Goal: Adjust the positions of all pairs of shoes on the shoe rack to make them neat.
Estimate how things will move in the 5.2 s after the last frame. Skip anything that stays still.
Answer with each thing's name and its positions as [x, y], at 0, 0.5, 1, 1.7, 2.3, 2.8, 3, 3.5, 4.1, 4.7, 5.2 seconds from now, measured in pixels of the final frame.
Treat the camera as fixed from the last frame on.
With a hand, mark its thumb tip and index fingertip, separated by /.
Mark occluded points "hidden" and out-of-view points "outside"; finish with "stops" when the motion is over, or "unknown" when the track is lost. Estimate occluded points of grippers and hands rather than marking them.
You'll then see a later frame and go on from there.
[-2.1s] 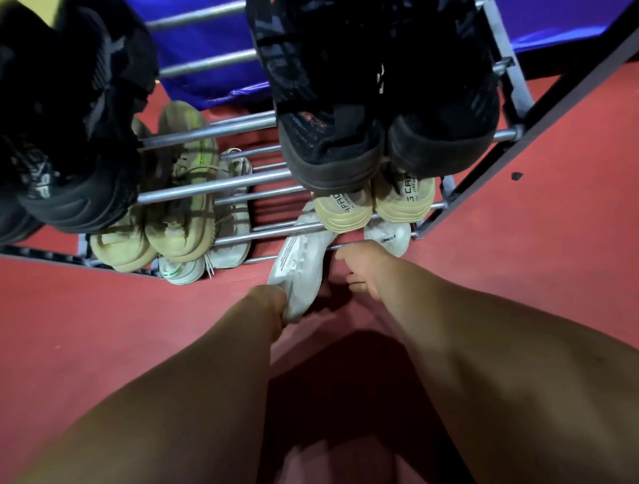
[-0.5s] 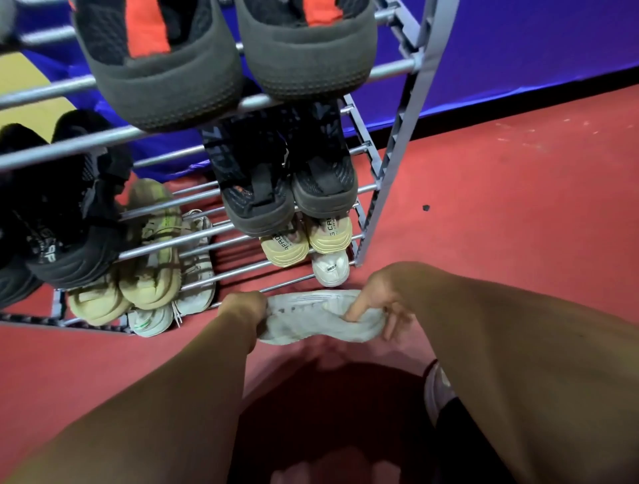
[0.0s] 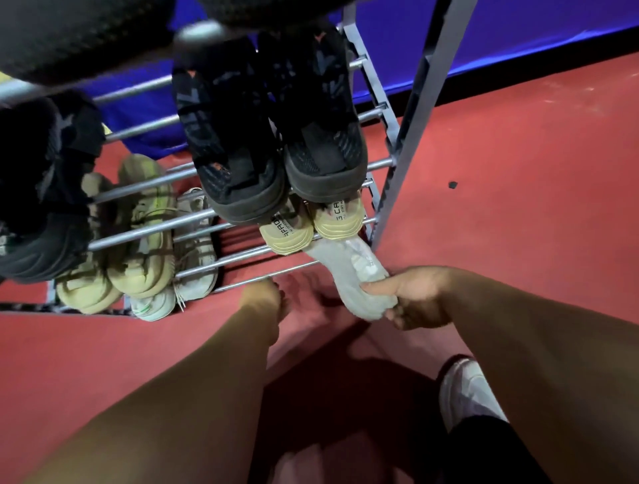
white sneaker with black heel lettering: [352, 273] [351, 262] [350, 262] [346, 253] [343, 254] [339, 250] stops
white sneaker with black heel lettering: [355, 246] [371, 240] [370, 240] [299, 265] [295, 265] [292, 261] [292, 261] [293, 260] [276, 244] stops
white sneaker with green heel tab and loose laces: [195, 245] [195, 245] [195, 245] [195, 245] [195, 245] [195, 245] [195, 245] [195, 245] [195, 245] [195, 245] [201, 283]
left hand: [275, 283]/[283, 281] [342, 265]/[347, 265] [334, 255]/[341, 257] [297, 274]/[302, 273] [291, 276]/[293, 276] [293, 270]/[290, 272] [290, 273]/[289, 273] [294, 271]/[283, 260] [244, 294]/[250, 293] [148, 317]/[152, 324] [168, 333]/[173, 333]
right hand: [357, 292]/[366, 299] [348, 259]/[350, 269] [349, 257]/[347, 269] [338, 244]/[342, 255] [339, 265]/[340, 259] [337, 257]/[344, 255] [342, 260]/[345, 253] [335, 259]/[341, 259] [293, 289]/[291, 295] [221, 291]/[225, 294] [204, 296]/[202, 289]

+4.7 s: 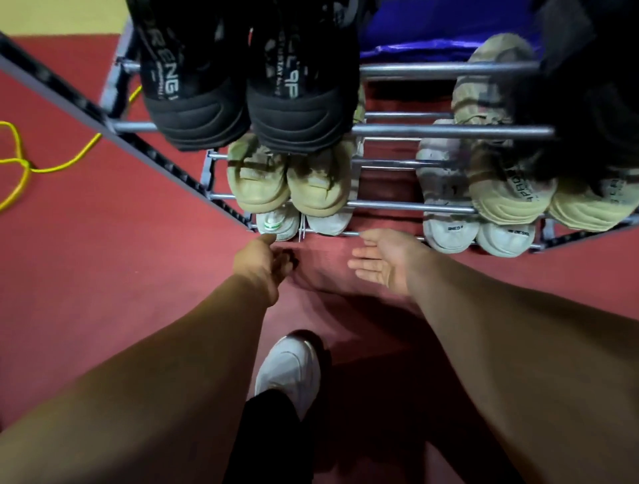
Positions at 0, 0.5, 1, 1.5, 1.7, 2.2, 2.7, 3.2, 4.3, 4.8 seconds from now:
white sneaker with green heel tab and loose laces: [334, 216] [334, 221] [384, 246] [521, 445] hidden hidden outside outside [411, 467] [319, 384]
left hand: [279, 237]/[282, 246] [291, 260]/[297, 262] [328, 299]/[345, 295] [304, 375]/[298, 360] unknown
right hand: [360, 237]/[355, 241] [337, 236]/[334, 227] [424, 309]/[402, 285] outside unknown

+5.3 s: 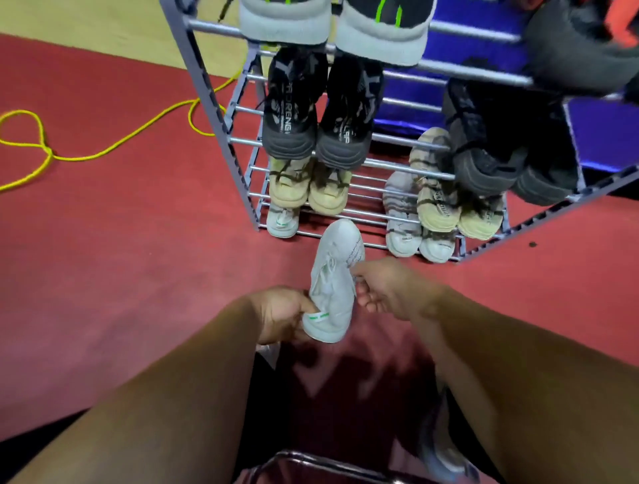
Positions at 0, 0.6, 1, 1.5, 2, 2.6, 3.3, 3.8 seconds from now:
white sneaker with green heel tab and loose laces: [333, 280] [335, 245] [325, 237] [323, 238] [323, 235] stops
left hand: [320, 320]/[331, 315] [325, 271]/[332, 264] [314, 249]/[319, 248] [281, 215]/[288, 229] [286, 230]/[288, 233] [286, 232]/[288, 235] [292, 230]/[292, 235] [291, 225]/[292, 238]
right hand: [351, 275]/[357, 285] [333, 257]/[331, 265] [329, 242]/[330, 240] [338, 246]/[327, 255] [320, 242]/[319, 249] [318, 239]/[316, 239] [321, 233]/[321, 234] [325, 235]/[325, 242]

